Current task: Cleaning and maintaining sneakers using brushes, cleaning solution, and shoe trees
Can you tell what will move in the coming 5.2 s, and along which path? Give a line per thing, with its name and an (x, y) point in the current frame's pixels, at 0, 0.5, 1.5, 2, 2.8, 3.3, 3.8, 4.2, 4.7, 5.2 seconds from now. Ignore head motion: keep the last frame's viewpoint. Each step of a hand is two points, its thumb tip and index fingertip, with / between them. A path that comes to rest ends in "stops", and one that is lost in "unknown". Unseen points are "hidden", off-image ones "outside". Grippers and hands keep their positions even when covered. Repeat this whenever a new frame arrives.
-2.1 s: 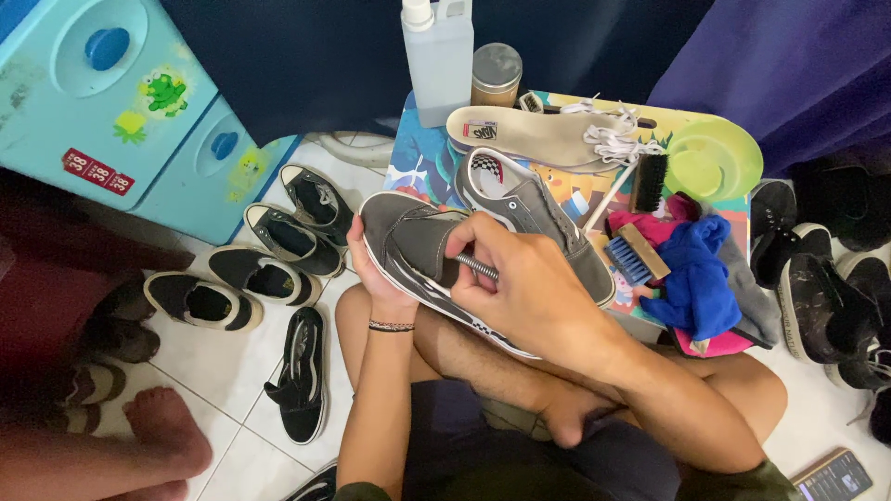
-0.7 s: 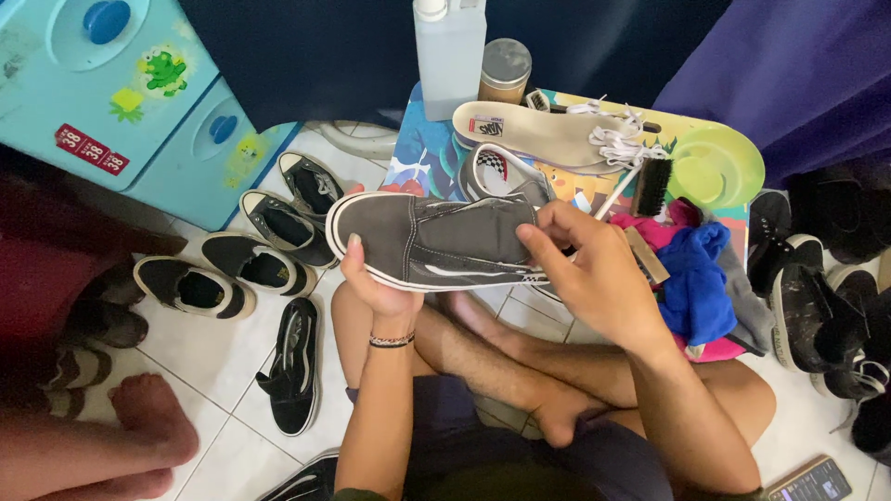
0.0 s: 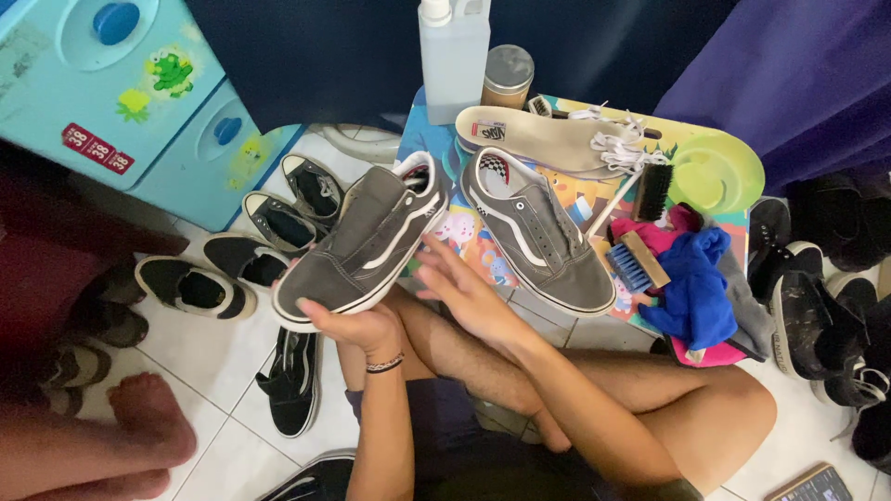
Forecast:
gray sneaker with white stripe: (365, 239) (414, 203) (423, 171) stops
black sneaker with white stripe: (292, 376) (292, 376) (300, 365) (294, 360) (434, 426) (501, 395) (531, 325) (455, 308) (417, 259) (424, 262)
black spring shoe tree: hidden hidden hidden hidden (384, 340) (468, 274) (557, 251) (477, 269) (499, 278) (498, 301)
black spring shoe tree: (415, 180) (426, 135) stops
left hand: (293, 294)/(287, 267) (433, 278)/(359, 255) (297, 380)/(276, 380) (264, 361)/(265, 359) (394, 412)/(392, 404) (489, 334)/(480, 330) (390, 337)/(430, 256) (444, 318)/(434, 287) (374, 271)/(392, 230) (371, 253)/(396, 211)
right hand: (424, 270)/(423, 238) (428, 241)/(442, 198) (467, 338)/(456, 341) (435, 357)/(426, 358) (434, 306)/(393, 299) (527, 253)/(469, 253) (620, 268)/(573, 228) (556, 307)/(582, 271) (501, 300)/(506, 314) (501, 318)/(508, 348)

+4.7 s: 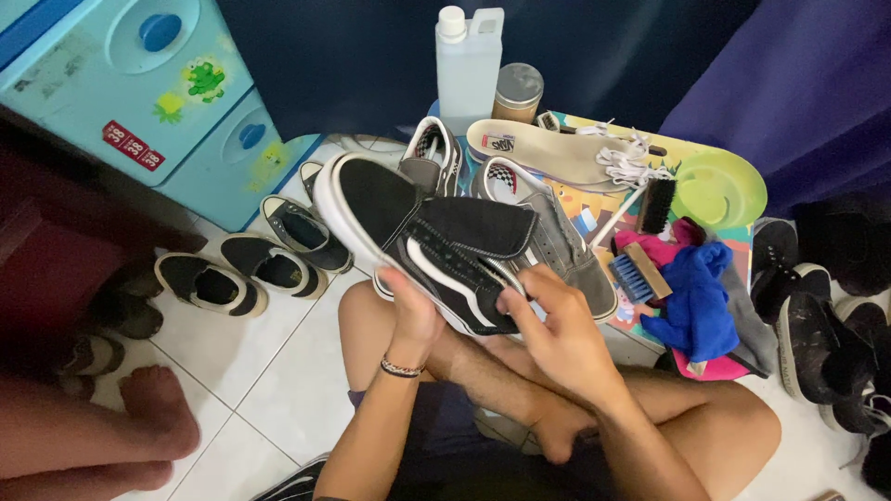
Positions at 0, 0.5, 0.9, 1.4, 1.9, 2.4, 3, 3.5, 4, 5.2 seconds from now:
black sneaker with white stripe: (425, 248) (432, 247) (437, 246) (431, 257) (451, 255) (436, 250) (444, 252) (421, 252) (378, 246) (427, 261)
black spring shoe tree: (501, 274) (500, 295) (501, 284) (500, 302) (496, 308) (492, 314) (502, 331) (481, 322) (550, 300) (431, 278)
left hand: (384, 269)/(402, 232) (381, 250)/(407, 212) (393, 243)/(405, 216) (399, 294)/(408, 266) (415, 284)/(413, 238) (410, 274)/(394, 228) (421, 274)/(405, 224) (375, 269)/(395, 238) (331, 255)/(373, 222) (391, 246)/(446, 243)
right hand: (502, 295)/(507, 308) (502, 311)/(508, 341) (510, 298)/(506, 334) (511, 289)/(503, 296) (519, 253)/(511, 264) (511, 272)/(511, 295) (502, 285)/(511, 318) (488, 317)/(488, 350) (545, 357)/(564, 371) (460, 307)/(453, 291)

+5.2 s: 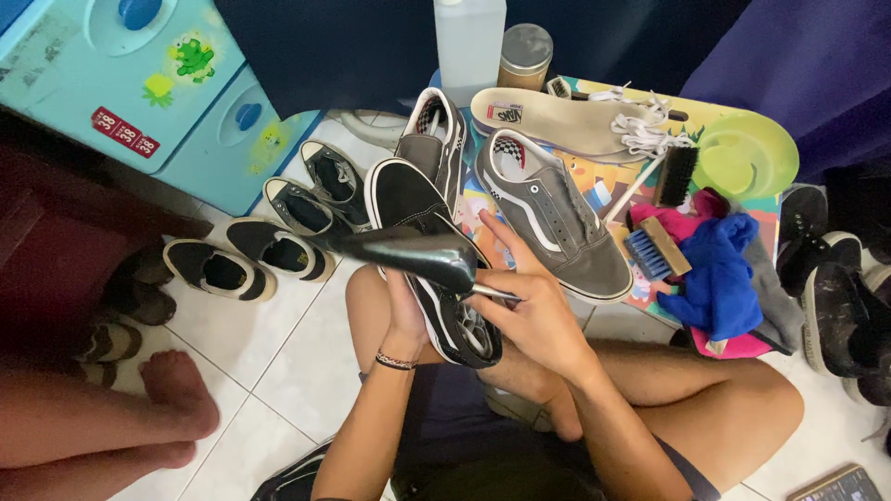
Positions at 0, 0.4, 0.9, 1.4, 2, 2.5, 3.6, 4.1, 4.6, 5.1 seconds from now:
black sneaker with white stripe: (429, 250) (403, 294) (323, 308) (290, 335) (321, 321) stops
black sneaker with white stripe: (292, 479) (292, 479) (292, 479) (292, 479) (361, 436) (329, 397) (321, 392) stops
black spring shoe tree: (434, 266) (423, 267) (507, 248) (470, 283) (485, 284) (503, 276) (616, 213) (593, 205) (595, 209) (628, 182)
left hand: (393, 231)/(452, 225) (363, 256)/(416, 237) (271, 313)/(338, 268) (266, 378)/(266, 330) (363, 452)/(362, 407) (366, 406)/(343, 358) unknown
right hand: (466, 296)/(458, 280) (445, 320)/(437, 291) (498, 318)/(482, 310) (474, 352)/(467, 357) (493, 344)/(484, 349) (506, 336)/(498, 340) (596, 278)/(575, 274) (599, 258)/(560, 254) (602, 260)/(582, 254) (617, 247)/(600, 241)

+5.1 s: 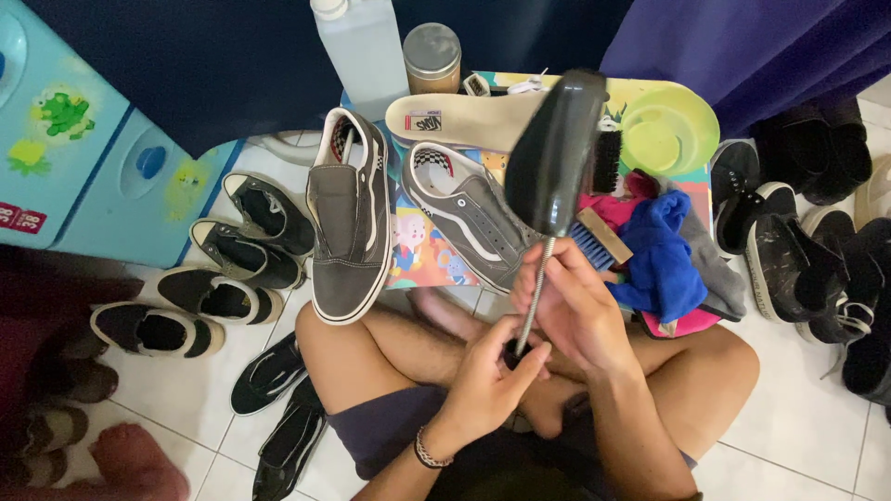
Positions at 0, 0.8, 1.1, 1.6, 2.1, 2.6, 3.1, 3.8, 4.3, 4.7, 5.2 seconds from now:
black spring shoe tree: (548, 195) (572, 208) (547, 208) (561, 193) (666, 219) (704, 224) (664, 217) (626, 224) stops
left hand: (546, 347)/(540, 344) (529, 395)/(537, 334) (546, 402)/(557, 336) (553, 402)/(560, 347) (549, 354)/(517, 319) (553, 367)/(512, 355) (561, 359)/(523, 318) (556, 350)/(519, 325) (554, 346)/(522, 313) (560, 348)/(497, 369) (560, 352)/(511, 346)
right hand: (549, 265)/(532, 261) (580, 234)/(556, 227) (560, 228)/(536, 221) (573, 217)/(555, 212) (671, 235)/(644, 267) (705, 248)/(665, 280) (671, 228)/(646, 272) (640, 220)/(625, 263) (643, 221)/(627, 267) (640, 223)/(625, 263) (639, 220)/(629, 256)

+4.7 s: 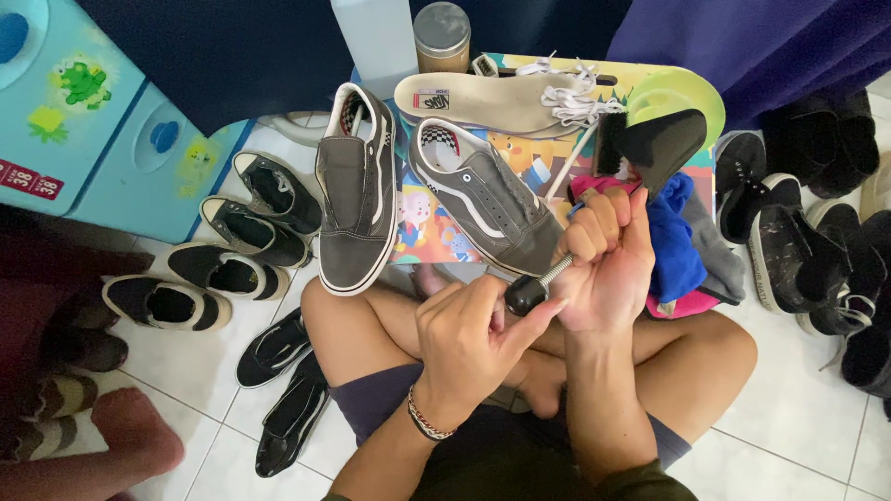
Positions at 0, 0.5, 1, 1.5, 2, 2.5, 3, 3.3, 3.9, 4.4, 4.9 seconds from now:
gray sneaker with white stripe: (487, 196) (487, 196) (487, 196) (487, 196) (487, 196) (507, 211) (506, 227) (492, 240) (507, 206) (527, 223) (522, 219)
black spring shoe tree: (629, 189) (629, 188) (692, 192) (581, 287) (540, 297) (603, 280) (616, 312) (644, 311) (696, 326) (580, 290) (567, 294)
left hand: (558, 306)/(497, 325) (558, 309)/(511, 304) (518, 305)/(512, 248) (440, 260)/(453, 237) (469, 224)/(496, 235) (516, 159)/(482, 161) (531, 184)/(528, 171) (527, 237)/(530, 228) (519, 234)/(513, 238) (502, 248)/(495, 230) (490, 259)/(486, 243)
right hand: (642, 192)/(626, 231) (641, 190)/(629, 226) (672, 213)/(626, 231) (546, 357)/(524, 339) (550, 305)/(530, 317) (617, 283)/(597, 267) (632, 300)/(622, 292) (669, 302)/(666, 296) (764, 328)/(773, 337) (571, 282)/(588, 291) (555, 286)/(564, 301)

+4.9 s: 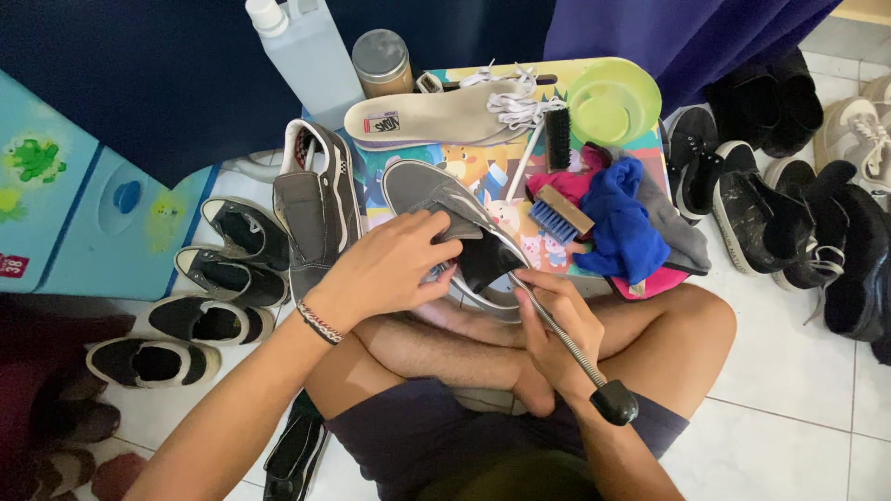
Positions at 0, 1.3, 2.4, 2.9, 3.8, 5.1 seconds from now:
gray sneaker with white stripe: (457, 234) (461, 230) (455, 220) (459, 220) (455, 211) (467, 211)
black spring shoe tree: (529, 295) (529, 280) (495, 219) (491, 213) hidden (513, 192)
left hand: (452, 272)/(447, 257) (418, 255)/(435, 171) (432, 258)/(436, 177) (436, 259)/(436, 180) (438, 252)/(432, 177) (446, 251)/(430, 178)
right hand: (517, 289)/(527, 302) (548, 317)/(553, 301) (502, 222)/(500, 237) (491, 219)/(497, 221) (483, 167)/(501, 196) (532, 223)/(540, 227)

